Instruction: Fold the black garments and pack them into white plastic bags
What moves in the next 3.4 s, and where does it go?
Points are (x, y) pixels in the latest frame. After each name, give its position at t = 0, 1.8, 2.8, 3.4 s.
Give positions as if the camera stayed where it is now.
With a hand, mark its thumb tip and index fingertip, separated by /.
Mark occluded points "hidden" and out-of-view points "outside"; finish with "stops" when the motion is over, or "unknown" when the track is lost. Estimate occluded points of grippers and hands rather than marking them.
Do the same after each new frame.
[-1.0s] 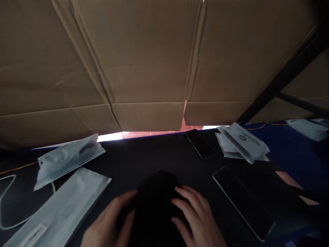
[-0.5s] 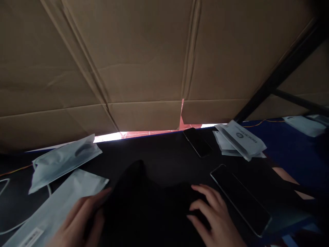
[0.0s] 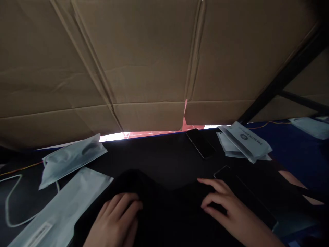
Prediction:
black garment: (152, 213) (147, 205) (154, 203) (156, 206)

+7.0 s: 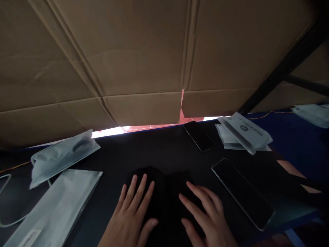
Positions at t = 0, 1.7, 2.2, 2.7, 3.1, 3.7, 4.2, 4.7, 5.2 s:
black garment: (162, 209) (177, 209) (176, 201) (175, 210) (171, 207) (177, 204) (176, 203) (152, 212) (149, 210)
white plastic zip bag: (56, 211) hidden (127, 211) (128, 209) (129, 207) (134, 205) (139, 208) (141, 210) (143, 208)
right hand: (188, 214)/(180, 196) (198, 219)/(186, 199) (144, 222)/(141, 237) outside/(159, 212) (169, 217)/(160, 200) (154, 213)/(151, 208) (156, 219)/(153, 199) outside (144, 240)/(142, 225)

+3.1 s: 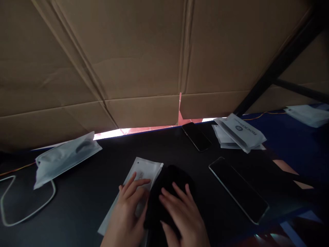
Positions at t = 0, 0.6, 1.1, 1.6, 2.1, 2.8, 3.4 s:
black garment: (171, 202) (176, 200) (175, 199) (152, 207) (150, 206) stops
white plastic zip bag: (132, 202) (137, 199) (141, 202) (142, 205) stops
left hand: (147, 196)/(151, 196) (153, 201)/(156, 201) (152, 221)/(158, 190) (156, 232)/(156, 193) (163, 244)/(162, 191) (156, 233)/(153, 191) (150, 219)/(153, 188)
right hand: (169, 212)/(161, 196) (155, 209)/(152, 205) (156, 215)/(154, 196) (147, 241)/(147, 241) (145, 235)/(143, 221) (154, 226)/(154, 216) (155, 232)/(155, 226)

